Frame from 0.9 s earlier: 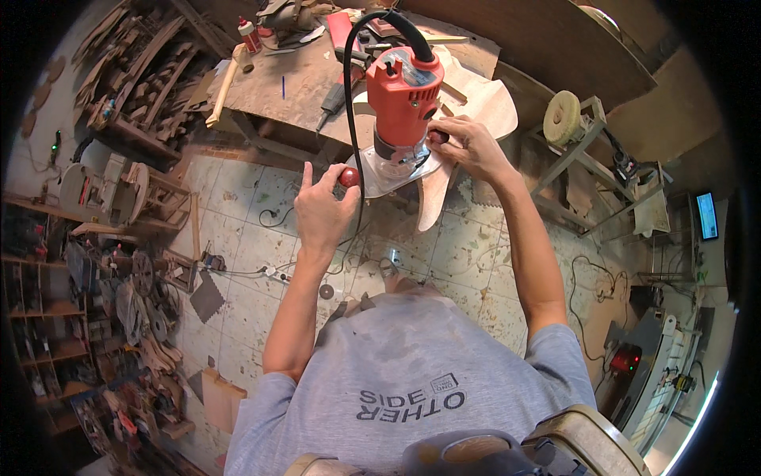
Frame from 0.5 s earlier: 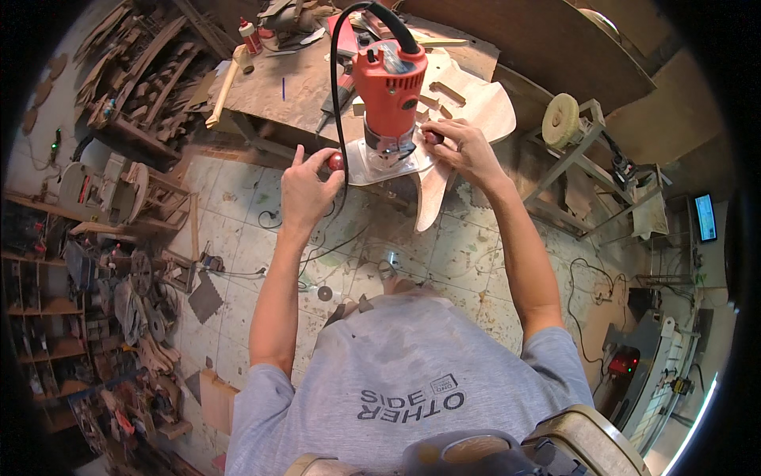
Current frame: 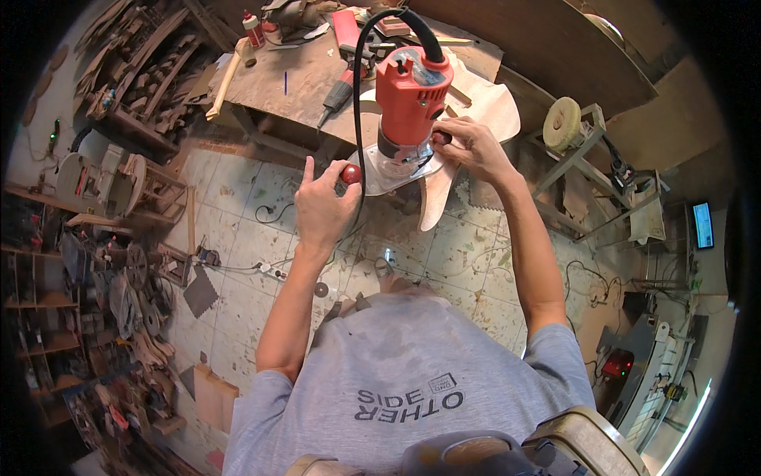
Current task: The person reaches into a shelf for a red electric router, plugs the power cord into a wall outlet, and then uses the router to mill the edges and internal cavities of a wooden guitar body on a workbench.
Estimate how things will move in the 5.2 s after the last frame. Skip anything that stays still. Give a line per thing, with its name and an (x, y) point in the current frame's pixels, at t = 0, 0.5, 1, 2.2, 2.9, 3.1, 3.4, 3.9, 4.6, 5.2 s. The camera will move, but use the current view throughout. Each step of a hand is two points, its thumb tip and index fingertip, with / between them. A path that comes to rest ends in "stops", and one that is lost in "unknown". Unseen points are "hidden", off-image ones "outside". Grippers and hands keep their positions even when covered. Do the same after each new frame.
red electric router: (410, 101) (420, 102) (412, 82) (423, 81) (410, 74) (420, 76) (423, 72) (418, 66) (404, 75) (410, 80)
left hand: (353, 182)/(347, 164) (359, 182)/(354, 167) (350, 150)/(347, 133) (359, 148)/(357, 133) (354, 133)/(353, 116) (360, 135)/(360, 119) (361, 130)/(361, 114) (360, 123)/(360, 106) (348, 139)/(346, 121) (354, 143)/(351, 127)
right hand: (442, 147)/(433, 128) (449, 150)/(439, 132) (449, 141)/(439, 121) (454, 139)/(447, 120) (449, 135)/(444, 114) (453, 135)/(448, 117) (454, 133)/(450, 115) (452, 127)/(448, 110) (445, 132)/(438, 113) (414, 111)/(412, 88)

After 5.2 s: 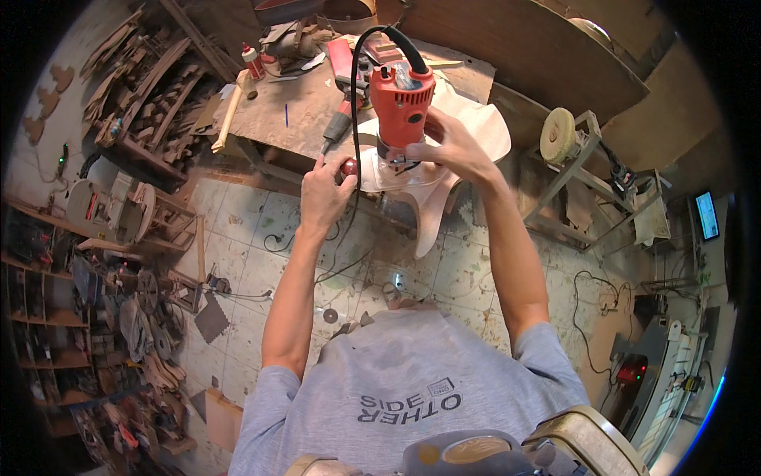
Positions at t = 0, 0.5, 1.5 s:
red electric router: (402, 111) (330, 35) (170, 149)
left hand: (353, 175)/(350, 159) (264, 136)/(256, 112) (128, 194)/(118, 186)
right hand: (405, 142)/(403, 119) (317, 74)/(320, 38) (195, 147)/(174, 124)

